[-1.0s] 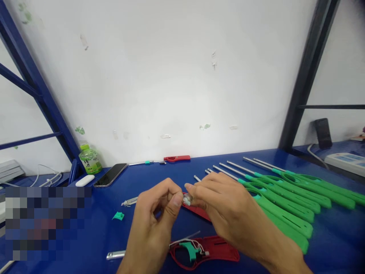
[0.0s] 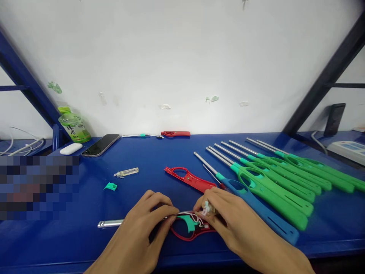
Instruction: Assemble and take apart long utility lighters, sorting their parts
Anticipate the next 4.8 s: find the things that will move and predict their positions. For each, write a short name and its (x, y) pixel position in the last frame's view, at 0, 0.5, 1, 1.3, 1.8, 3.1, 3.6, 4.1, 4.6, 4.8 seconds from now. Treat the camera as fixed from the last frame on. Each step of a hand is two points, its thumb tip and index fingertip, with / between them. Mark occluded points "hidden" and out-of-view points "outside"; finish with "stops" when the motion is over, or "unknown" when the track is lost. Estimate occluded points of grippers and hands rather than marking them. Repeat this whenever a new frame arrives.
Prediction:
red lighter body with metal barrel: (189, 224) (187, 225) (189, 225) (189, 226) (187, 228) (191, 230) (191, 231) (196, 232) stops
clear gas canister: (208, 209) (212, 217) (213, 220) (213, 222) (215, 224) (221, 228) (221, 223) (222, 228) (221, 204) (217, 211)
left hand: (172, 212)/(184, 216) (172, 212)/(181, 218) (170, 213)/(181, 218) (169, 216)/(180, 222) (159, 228)/(168, 215) (174, 217)/(187, 219) (166, 230)/(185, 223) (189, 213)/(201, 209) (189, 209)/(201, 210) (189, 210)/(202, 208)
right hand: (206, 210)/(199, 218) (210, 211)/(198, 218) (212, 212)/(199, 219) (213, 212)/(198, 219) (211, 214)/(199, 221) (215, 212)/(201, 221) (216, 210)/(200, 216) (213, 212)/(203, 222) (218, 207)/(217, 208) (213, 213)/(211, 214)

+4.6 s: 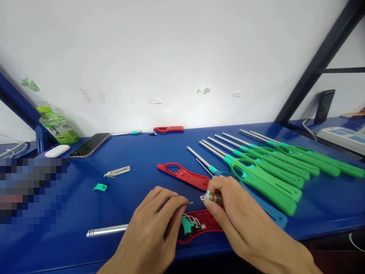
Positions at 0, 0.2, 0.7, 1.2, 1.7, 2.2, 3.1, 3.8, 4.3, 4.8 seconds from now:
clear gas canister: (212, 197) (208, 205) (208, 204) (208, 206) (207, 207) (207, 210) (206, 211) (205, 207) (208, 208) (209, 214)
left hand: (180, 205)/(192, 205) (180, 206)/(193, 203) (182, 207)/(193, 210) (181, 208)/(192, 210) (178, 214)/(192, 209) (179, 219)/(192, 211) (176, 213)/(191, 212) (176, 210)/(191, 206) (173, 222)/(183, 209) (170, 226)/(183, 213)
right hand: (209, 201)/(208, 202) (204, 207)/(203, 208) (204, 207)/(200, 207) (202, 210)/(200, 207) (202, 212)/(199, 210) (202, 215)/(199, 214) (202, 213)/(201, 215) (201, 213)/(200, 210) (206, 213)/(199, 207) (210, 216)/(199, 212)

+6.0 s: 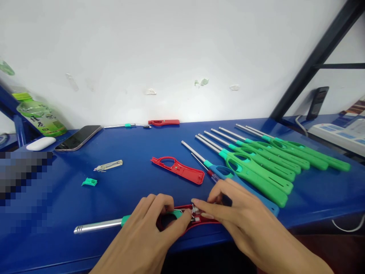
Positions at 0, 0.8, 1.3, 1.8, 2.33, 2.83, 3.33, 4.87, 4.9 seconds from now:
red lighter body with metal barrel: (184, 215) (182, 216) (178, 219) (173, 222) (172, 222) (176, 222) (173, 222) hidden hidden
red lighter cover half: (179, 170) (177, 168) (185, 165) (193, 200) (188, 215) (191, 217) (189, 217) hidden hidden
left hand: (163, 228)/(191, 210) (170, 229)/(189, 211) (142, 209)/(166, 192) (128, 215)/(154, 196) (145, 216)/(158, 207) (140, 218)/(162, 214) (128, 222)/(143, 213) (76, 179)/(88, 170) (73, 177)/(83, 169)
right hand: (214, 207)/(195, 211) (187, 180)/(182, 168) (204, 177)/(185, 168) (208, 184)/(189, 189) (199, 223)/(189, 206) (202, 222)/(187, 203) (206, 224)/(190, 204) unknown

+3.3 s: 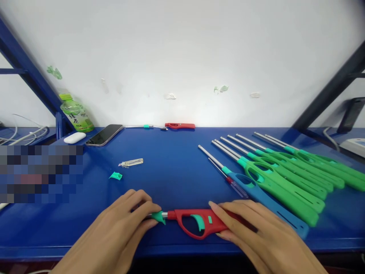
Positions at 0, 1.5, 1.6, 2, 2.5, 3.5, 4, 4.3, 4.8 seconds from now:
red lighter body with metal barrel: (192, 223) hidden hidden (185, 192) (187, 189) stops
red lighter cover half: (209, 221) hidden hidden (197, 201) (201, 203) stops
small screwdriver with purple handle: (229, 180) (229, 180) (229, 180) (229, 180) (229, 180) (269, 206) (281, 210) (276, 230) (272, 234)
left hand: (152, 216)/(163, 210) (111, 171)/(119, 164) (108, 169)/(114, 163) (118, 162)/(120, 162) (129, 165)/(126, 168) (129, 168)/(131, 161) (196, 198)/(197, 209) (202, 201)/(201, 212) (202, 205)/(202, 216)

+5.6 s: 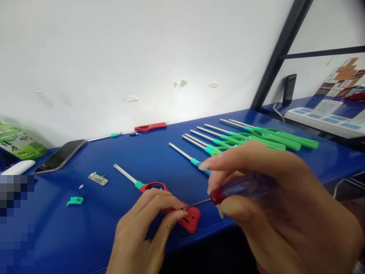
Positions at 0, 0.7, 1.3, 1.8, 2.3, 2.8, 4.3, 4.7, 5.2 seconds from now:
red lighter body with metal barrel: (155, 189) (154, 191) (157, 191) (156, 207) (138, 220) (135, 221) stops
red lighter cover half: (176, 205) (164, 192) (178, 205) (173, 213) (158, 214) stops
small screwdriver with purple handle: hidden (201, 199) (203, 193) (218, 190) (184, 187) (179, 182) (182, 185) stops
left hand: (178, 204)/(184, 213) (189, 212)/(201, 210) (196, 217)/(205, 214) (199, 220)/(207, 201) (180, 220)/(191, 198) (171, 218)/(186, 194) (167, 218)/(188, 194) (171, 214)/(188, 195) (174, 211)/(189, 195)

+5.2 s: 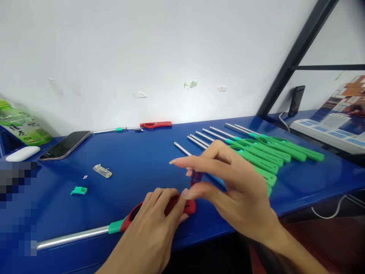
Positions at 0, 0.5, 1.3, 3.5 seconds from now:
red lighter body with metal barrel: (134, 216) (133, 216) (133, 216) (288, 133)
red lighter cover half: (157, 209) (157, 209) (157, 209) (301, 139)
small screwdriver with purple handle: (194, 183) (195, 185) (193, 183) (186, 175)
left hand: (177, 210)/(192, 196) (174, 212)/(192, 193) (177, 211)/(191, 191) (154, 201)/(175, 191)
right hand: (187, 183)/(173, 164) (197, 176)/(171, 167) (196, 180)/(170, 170) (312, 150)/(320, 153)

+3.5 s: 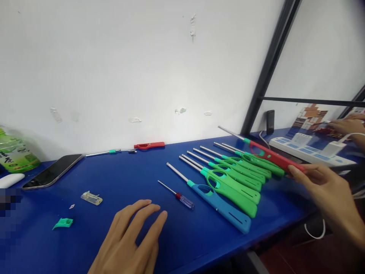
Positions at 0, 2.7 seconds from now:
red lighter cover half: (149, 144) (151, 163)
right hand: (286, 167)/(293, 169) (162, 162)/(165, 156)

